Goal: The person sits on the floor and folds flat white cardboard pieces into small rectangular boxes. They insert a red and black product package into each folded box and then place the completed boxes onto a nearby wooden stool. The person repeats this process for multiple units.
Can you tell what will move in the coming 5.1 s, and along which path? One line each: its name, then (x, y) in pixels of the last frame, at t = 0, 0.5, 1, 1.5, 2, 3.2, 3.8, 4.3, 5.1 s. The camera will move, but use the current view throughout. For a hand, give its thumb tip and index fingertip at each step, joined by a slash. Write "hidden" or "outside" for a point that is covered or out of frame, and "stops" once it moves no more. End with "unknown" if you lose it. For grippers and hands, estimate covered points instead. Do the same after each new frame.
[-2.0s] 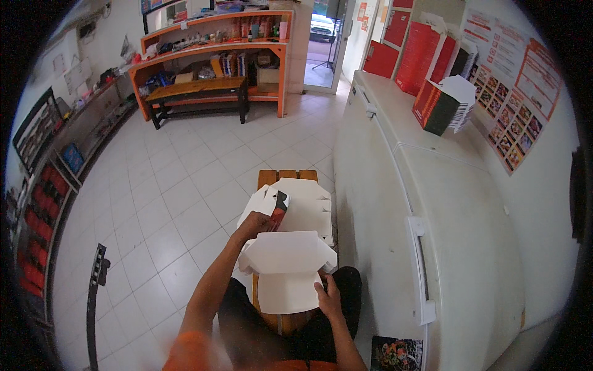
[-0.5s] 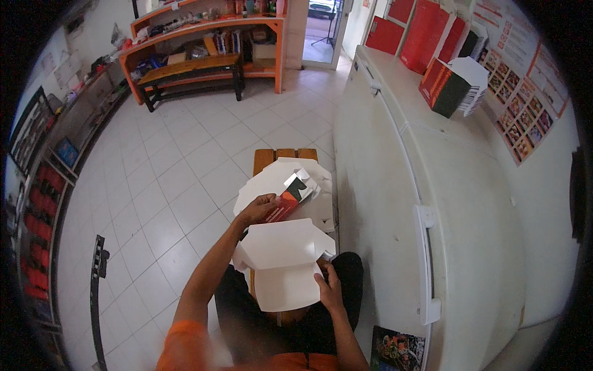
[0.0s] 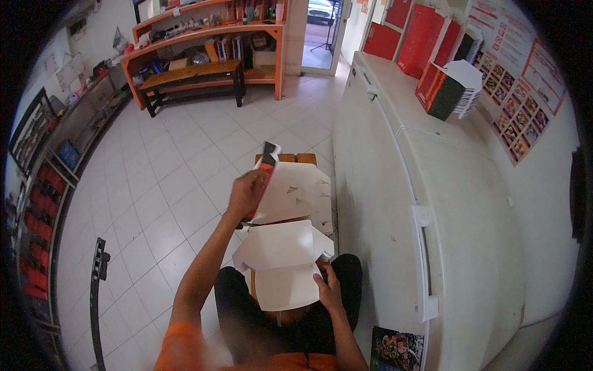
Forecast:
red and black cardboard food box with white inside: (262, 181) (201, 174) (198, 222) (175, 279) (178, 271) (199, 314) (176, 297) (206, 312) (220, 324)
left hand: (260, 180)/(264, 176) (186, 181)/(182, 175) (239, 294)/(218, 261) (172, 276)/(171, 270) (179, 284)/(194, 278) (187, 313)/(173, 294) (182, 329)/(184, 323) (210, 344)/(210, 334) (212, 331)/(226, 334)
right hand: (315, 275)/(320, 265) (315, 272)/(325, 263) (229, 272)/(226, 254) (216, 310)/(201, 292) (208, 292)/(197, 273) (205, 345)/(191, 314) (210, 278)/(207, 264) (195, 316)/(186, 302) (215, 316)/(210, 301)

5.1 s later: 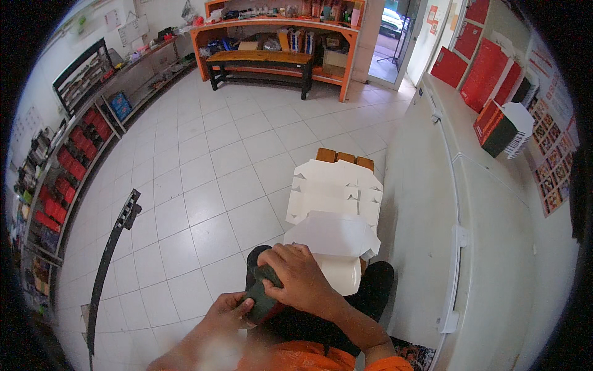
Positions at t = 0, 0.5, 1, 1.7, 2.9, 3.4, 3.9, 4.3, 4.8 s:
red and black cardboard food box with white inside: (263, 293) (236, 289) (206, 250) (236, 244) (277, 265) (291, 275) (302, 222) (266, 157) (257, 34)
left hand: (253, 298)/(262, 305) (233, 291)/(239, 287) (227, 271)/(229, 255) (239, 264)/(253, 256) (256, 302)/(263, 291) (275, 328)/(288, 291) (249, 237)/(249, 228) (235, 185)/(243, 157) (205, 42)/(242, 41)
right hand: (263, 284)/(262, 268) (254, 285)/(245, 278) (252, 280)/(246, 261) (262, 271)/(264, 252) (378, 236)/(343, 227) (356, 246)/(365, 230) (311, 273)/(347, 221) (296, 193)/(316, 161) (291, 9)/(315, 41)

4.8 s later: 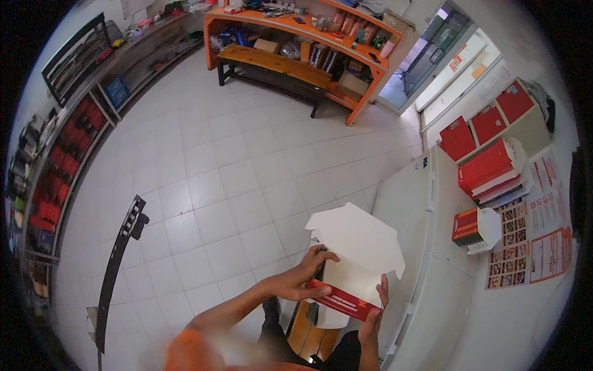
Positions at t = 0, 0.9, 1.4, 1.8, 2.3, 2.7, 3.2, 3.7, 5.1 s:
red and black cardboard food box with white inside: (352, 271) (368, 305) (286, 314) (188, 136) (178, 87) (163, 85) (152, 84) (181, 18) (210, 10)
left hand: (330, 296)/(338, 261) (326, 324)/(360, 295) (232, 307)/(266, 297) (168, 151)/(189, 136) (169, 92)/(172, 87) (128, 136)/(123, 144) (149, 80)/(145, 84) (181, 18)/(175, 21) (215, 12)/(206, 11)
right hand: (378, 311)/(378, 283) (364, 358)/(377, 332) (253, 366)/(263, 359) (230, 255)/(235, 256) (239, 188)/(237, 196) (255, 71)/(257, 75) (217, 84)/(217, 88) (245, 42)/(250, 42) (247, 19)/(250, 21)

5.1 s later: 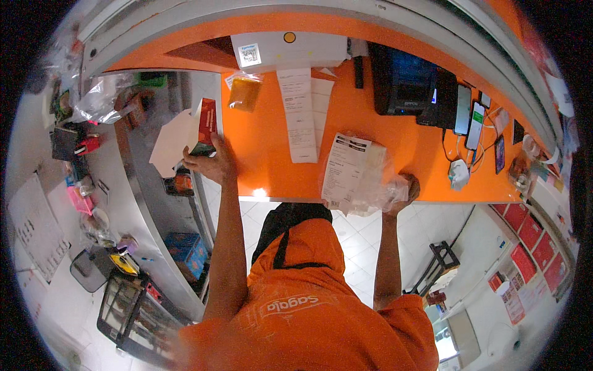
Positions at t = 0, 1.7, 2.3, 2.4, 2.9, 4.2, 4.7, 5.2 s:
plastic-bagged food box with two receipts: hidden hidden hidden hidden (473, 14) (497, 6) hidden (505, 13)
left hand: (217, 132)/(185, 149) (217, 132)/(190, 145) (215, 134)/(189, 148) (214, 136)/(187, 149) (214, 141)/(194, 138) (215, 130)/(187, 142) stops
right hand: (398, 184)/(401, 178) (392, 173)/(394, 172) (485, 175)/(480, 170) (548, 162)/(544, 152) unknown

